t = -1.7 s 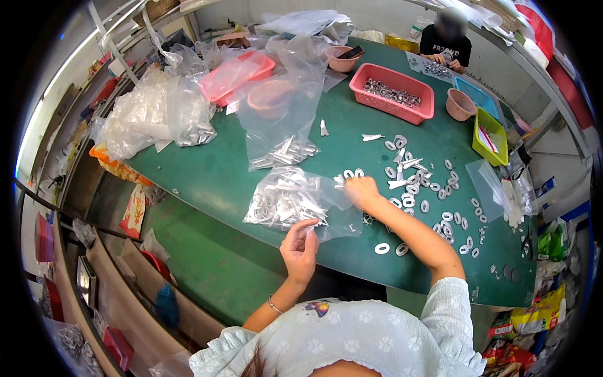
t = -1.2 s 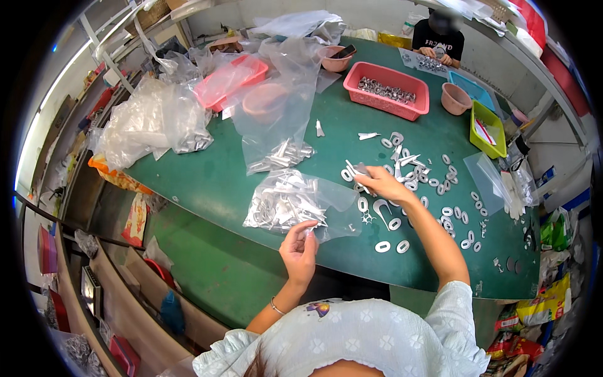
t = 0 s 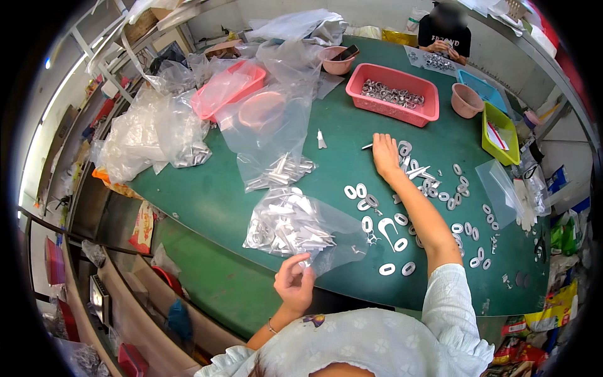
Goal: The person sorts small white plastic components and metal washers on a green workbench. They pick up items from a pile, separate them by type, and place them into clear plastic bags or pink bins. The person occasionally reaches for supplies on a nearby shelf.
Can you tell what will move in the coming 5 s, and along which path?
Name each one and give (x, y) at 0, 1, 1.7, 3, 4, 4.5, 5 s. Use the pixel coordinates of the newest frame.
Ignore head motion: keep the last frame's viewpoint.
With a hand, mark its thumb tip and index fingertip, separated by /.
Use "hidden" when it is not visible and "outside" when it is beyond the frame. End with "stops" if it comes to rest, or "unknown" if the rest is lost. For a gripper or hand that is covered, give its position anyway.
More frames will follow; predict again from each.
curved two-pronged metal pieces: (385, 228) (385, 228) (385, 228) (384, 229) (389, 249) (372, 268) (368, 279)
tapered metal piece: (369, 145) (362, 245) hidden hidden hidden hidden hidden
tapered metal piece: (321, 140) (365, 252) hidden hidden hidden hidden hidden
left hand: (307, 268)/(303, 254) (317, 266)/(308, 245) (311, 263)/(295, 241) (313, 267)/(296, 247) (371, 283)/(373, 270) (369, 260)/(381, 252) (371, 266)/(377, 275)
right hand: (376, 149)/(376, 141) (372, 248)/(364, 250) (405, 144)/(418, 142) (383, 234)/(385, 214) (383, 250)/(387, 241) (404, 205)/(403, 194) (428, 176)/(427, 170)

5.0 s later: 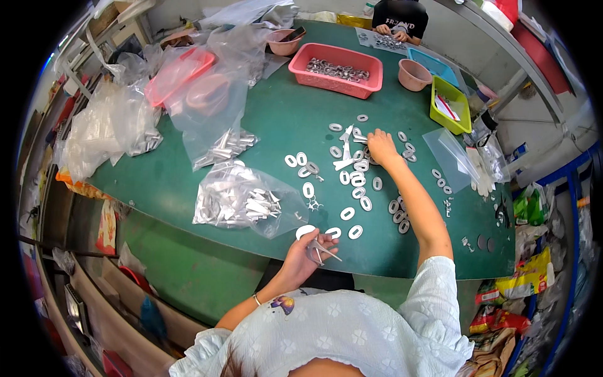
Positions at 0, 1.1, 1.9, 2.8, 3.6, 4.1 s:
curved two-pronged metal pieces: (312, 241) (248, 251) stops
bunch of tapered metal pieces: (363, 139) (280, 206) hidden hidden hidden hidden
bunch of tapered metal pieces: (344, 160) (344, 160) (347, 159) (344, 163) (348, 138) (344, 134)
left hand: (316, 230)/(323, 238) (274, 229)/(252, 224) (267, 231)/(251, 222) stops
right hand: (373, 145)/(372, 139) (291, 213)/(285, 212) (345, 148)/(354, 146) (346, 166)/(347, 159) (352, 141)/(353, 137) (354, 138)/(351, 133)

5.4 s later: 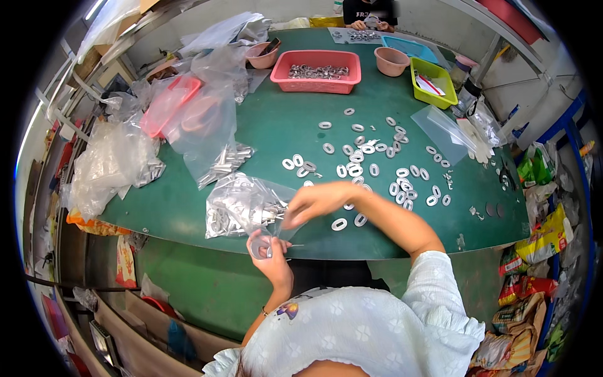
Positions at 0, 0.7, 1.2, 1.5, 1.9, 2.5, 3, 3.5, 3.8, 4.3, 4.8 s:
curved two-pronged metal pieces: (262, 247) (263, 244) (266, 243) (265, 244) (267, 245) (262, 248) (286, 255) (329, 255) (332, 256) (332, 248) (311, 266)
small branched metal scrap: (317, 200) (317, 200) (317, 200) (317, 200) (317, 200) (316, 197) (382, 186) (482, 189) (481, 185) hidden hidden
tapered metal piece: (371, 143) (370, 146) (310, 215) (264, 217) hidden hidden hidden hidden hidden hidden hidden
left hand: (275, 238)/(259, 229) (277, 236)/(261, 228) (279, 234)/(264, 226) (278, 236)/(262, 227) (279, 235)/(265, 227) (273, 237)/(260, 233) (298, 243)/(289, 237) (338, 246)/(337, 238) (318, 237)/(338, 233) (315, 236)/(328, 218) (299, 261)/(307, 246)
right hand: (295, 222)/(289, 222) (375, 149)/(374, 143) (325, 210)/(317, 213) (285, 219)/(275, 216) (335, 192)/(334, 192) (317, 200)/(319, 187) (385, 186)/(384, 183) (485, 191)/(485, 190) (468, 190)/(468, 187) (362, 233)/(344, 229) (317, 274)/(315, 274)

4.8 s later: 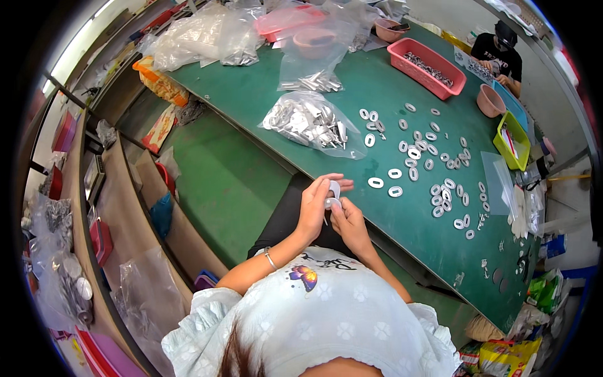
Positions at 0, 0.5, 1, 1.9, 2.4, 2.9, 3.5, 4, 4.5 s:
curved two-pronged metal pieces: (333, 195) (367, 175) (326, 152) (173, 209) (95, 220) (97, 230) (119, 195) (103, 188) (70, 197)
left hand: (327, 180)/(341, 176) (318, 160)/(292, 144) (321, 165)/(303, 137) (172, 209)/(173, 203) (95, 221)/(93, 216) (97, 229)/(94, 225) (119, 195)/(118, 192) (102, 189)/(102, 187) (69, 196)/(69, 197)
right hand: (331, 207)/(329, 207) (376, 180)/(368, 191) (335, 157)/(336, 170) (263, 189)/(262, 192) (264, 188)/(264, 193) (262, 193)/(262, 196) (264, 171)/(263, 175) (263, 176)/(265, 177) (252, 179)/(257, 181)

